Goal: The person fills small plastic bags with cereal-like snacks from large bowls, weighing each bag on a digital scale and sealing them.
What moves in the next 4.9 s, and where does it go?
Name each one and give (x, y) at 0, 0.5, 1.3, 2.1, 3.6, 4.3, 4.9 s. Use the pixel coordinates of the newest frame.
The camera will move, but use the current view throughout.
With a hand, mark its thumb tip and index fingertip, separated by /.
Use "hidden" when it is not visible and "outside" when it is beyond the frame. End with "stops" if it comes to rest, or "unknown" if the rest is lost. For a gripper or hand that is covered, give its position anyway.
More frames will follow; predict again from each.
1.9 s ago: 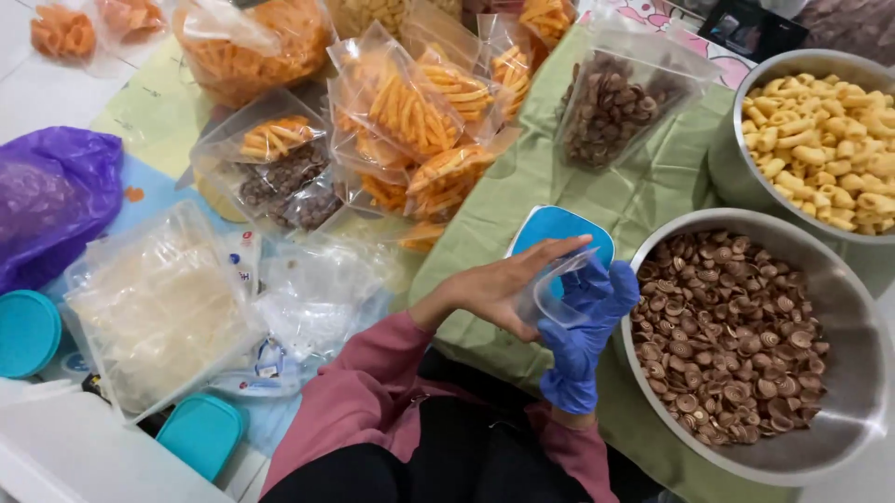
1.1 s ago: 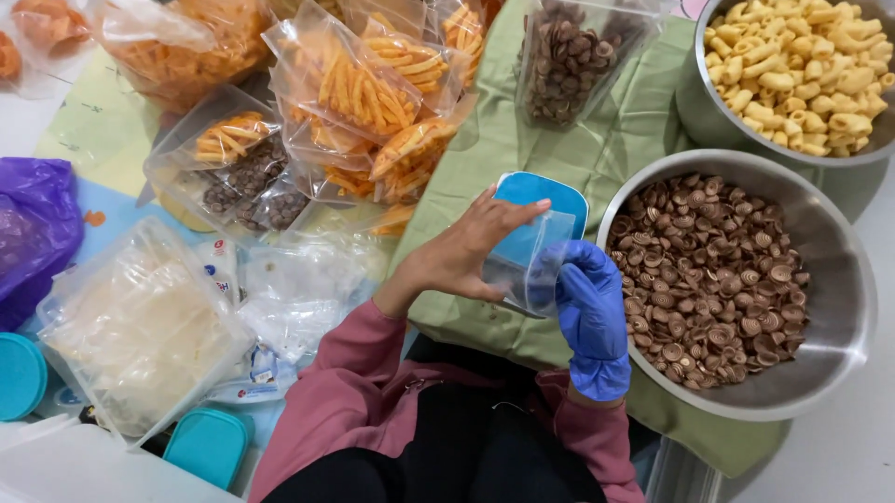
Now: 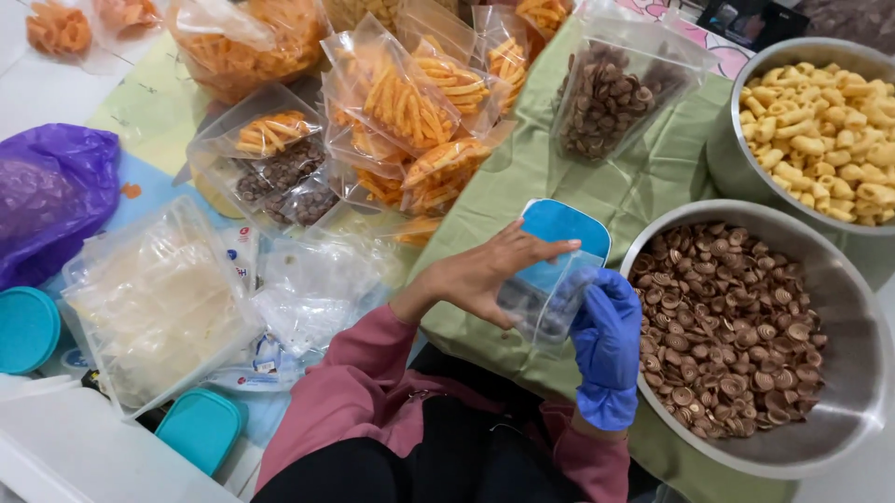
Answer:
clear plastic zip pouch: (548, 298) (549, 289) (569, 300) (600, 202) (563, 215) (540, 220) (539, 218)
left hand: (519, 322)/(577, 242) (512, 302)/(574, 243) (536, 321)/(602, 252) (610, 247)/(629, 166) (523, 218)/(572, 133) (489, 240)/(546, 140) (478, 222)/(544, 136)
right hand: (590, 286)/(594, 280) (555, 307)/(588, 293) (543, 316)/(562, 292) (762, 359)/(785, 321) (608, 306)/(629, 289) (559, 318)/(615, 269) (561, 310)/(626, 283)

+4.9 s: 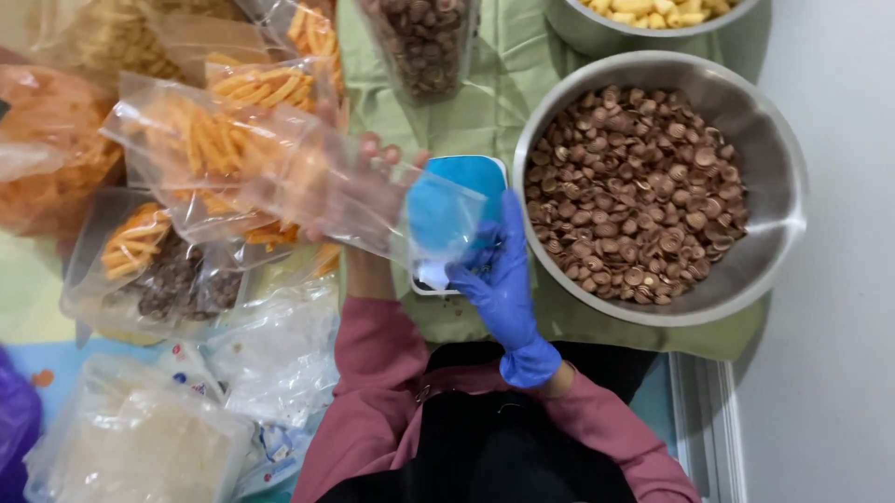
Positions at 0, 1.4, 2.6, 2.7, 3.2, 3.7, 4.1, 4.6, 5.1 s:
clear plastic zip pouch: (375, 196) (535, 173) (527, 183) (530, 182) (524, 183) (530, 182) (529, 186) stops
handful of brown swirl snacks: hidden hidden (642, 189) (619, 174) (582, 182) hidden hidden hidden hidden
handful of brown swirl snacks: hidden hidden hidden hidden hidden hidden (644, 232) (575, 190) hidden
left hand: (316, 239)/(325, 107) (527, 219)/(550, 122) (505, 228)/(545, 139) (504, 227)/(547, 140) (512, 230)/(546, 137) (512, 229)/(544, 134) (510, 233)/(543, 142) stops
right hand: (452, 268)/(499, 204) (593, 163)/(583, 151) (644, 223)/(633, 194) (626, 215)/(614, 177) (571, 196)/(562, 176) (623, 293)/(577, 240) (648, 246)/(640, 227) (575, 204)/(570, 179) (611, 193)/(590, 170)

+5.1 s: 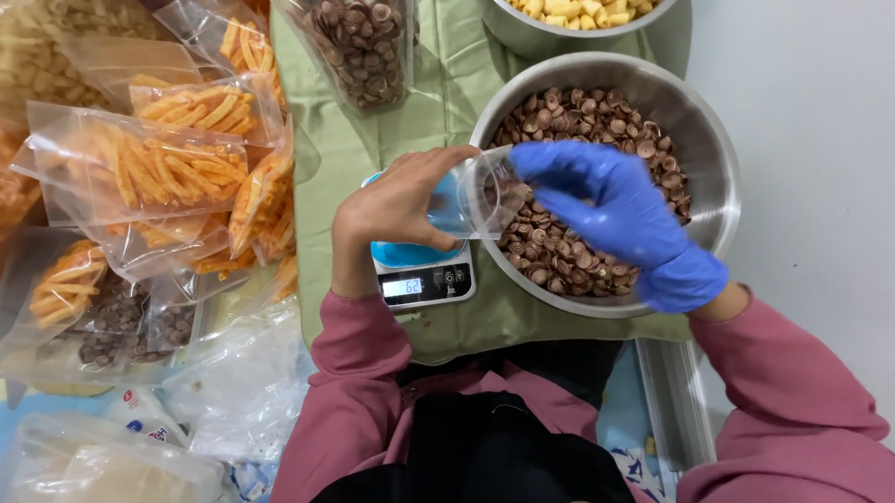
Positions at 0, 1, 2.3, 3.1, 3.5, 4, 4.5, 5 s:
clear plastic zip pouch: (473, 196) (452, 181) (476, 202) (471, 194) stops
left hand: (454, 246)/(478, 152) (464, 239)/(467, 131) (467, 254)/(498, 156) (470, 254)/(487, 143) stops
right hand: (544, 194)/(521, 174) (600, 275)/(569, 235) (524, 211)/(496, 180) (541, 187)/(524, 138) (537, 200)/(531, 168) (531, 203)/(522, 165) (543, 199)/(532, 163) (533, 198)/(534, 176)

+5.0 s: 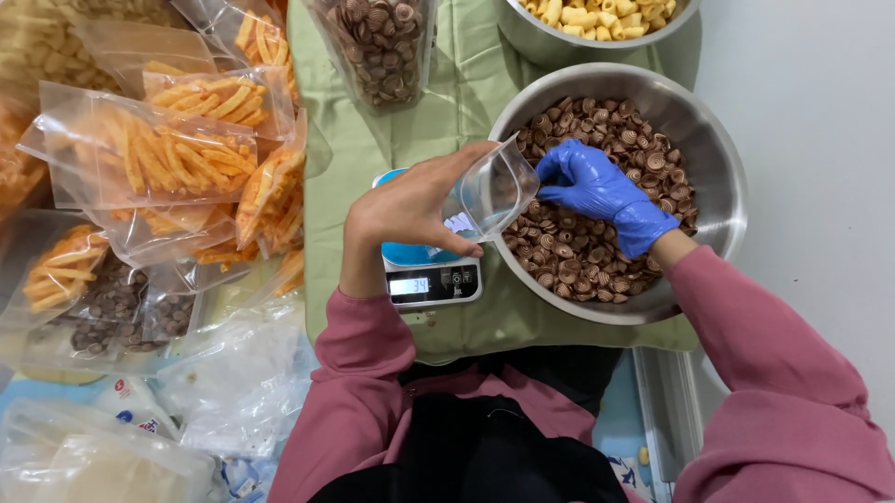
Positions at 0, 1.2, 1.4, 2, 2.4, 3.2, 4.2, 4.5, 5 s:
clear plastic zip pouch: (487, 191) (488, 196) (488, 195) (487, 196) (488, 197) (493, 198) (507, 189) stops
handful of brown swirl snacks: hidden hidden hidden hidden hidden (616, 188) (560, 184) (533, 173) hidden
right hand: (538, 202)/(540, 180) (548, 217)/(541, 192) (541, 230)/(531, 200) (532, 209)/(523, 191) (641, 129)/(643, 117) (608, 212)/(600, 178) (547, 196)/(547, 166) (573, 196)/(550, 152) (563, 245)/(540, 186)

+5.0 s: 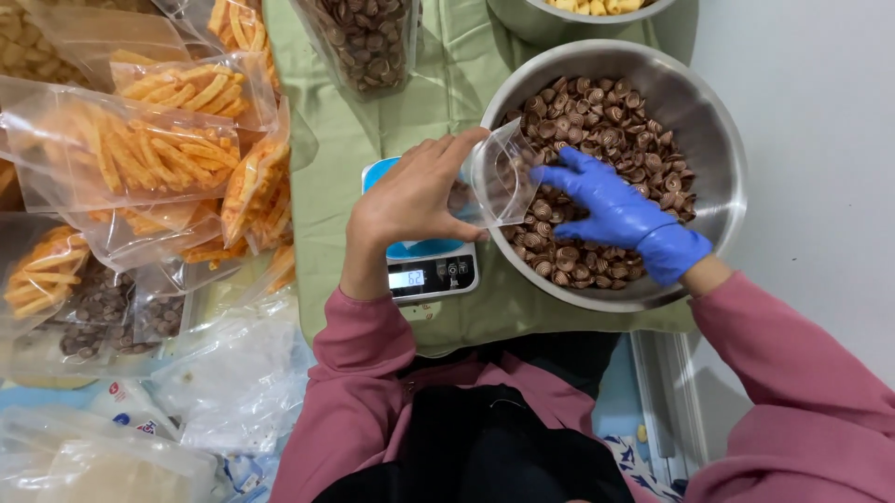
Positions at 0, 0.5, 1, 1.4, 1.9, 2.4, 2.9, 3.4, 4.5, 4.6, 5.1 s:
clear plastic zip pouch: (491, 179) (494, 181) (489, 184) (488, 183) (484, 181) (483, 178) (449, 170) (442, 176) (485, 185) (481, 179) (483, 171)
handful of brown swirl snacks: hidden (562, 212) (529, 164) (521, 154) (504, 167) hidden hidden hidden hidden hidden hidden
left hand: (479, 239)/(485, 134) (478, 240)/(486, 140) (480, 240)/(487, 140) (476, 238)/(483, 135) (474, 239)/(480, 136) (468, 236)/(478, 132) (456, 236)/(455, 120) (445, 238)/(450, 123) (468, 243)/(480, 133) (464, 242)/(476, 128) (466, 227)/(472, 121)
right hand: (555, 231)/(530, 172) (568, 219)/(557, 205) (549, 187)/(542, 162) (515, 178)/(510, 141) (520, 169)/(506, 147) (568, 154)/(545, 130) (541, 231)/(513, 172) (544, 213)/(536, 202) (556, 176)/(545, 130) (572, 184)/(559, 135) (621, 244)/(590, 203)

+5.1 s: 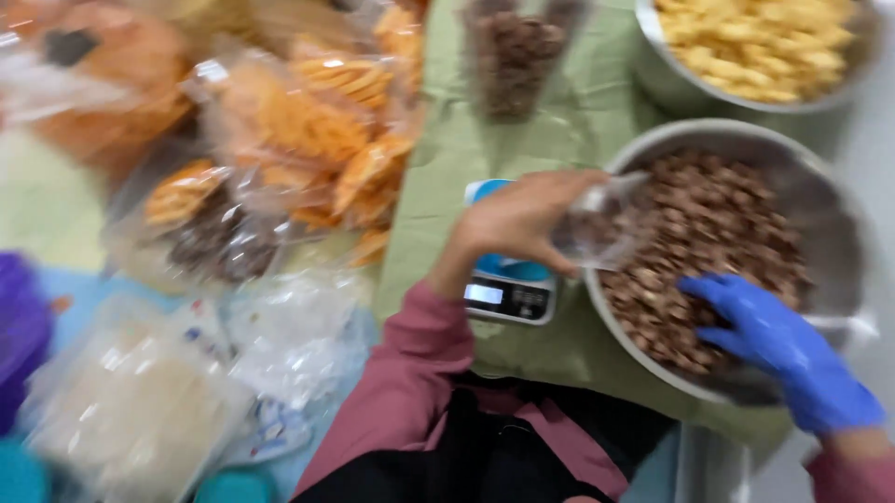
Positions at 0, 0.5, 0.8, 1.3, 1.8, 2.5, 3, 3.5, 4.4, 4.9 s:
clear plastic zip pouch: (601, 224) (608, 220) (610, 223) (609, 224) (602, 211) (597, 212) (601, 215) (601, 213) (599, 217) (582, 214)
handful of brown swirl snacks: hidden hidden (680, 222) (641, 225) hidden hidden hidden hidden hidden hidden
handful of brown swirl snacks: hidden hidden hidden hidden hidden hidden hidden (656, 312) (715, 241) (622, 211)
right hand: (708, 338)/(686, 287) (735, 262)/(725, 240) (694, 221)/(680, 197) (632, 247)/(624, 207) (675, 265)/(677, 215) (667, 328)/(637, 282) (656, 332)/(642, 300) (659, 336)/(645, 303) (715, 256)/(717, 218) (599, 228)/(617, 188)

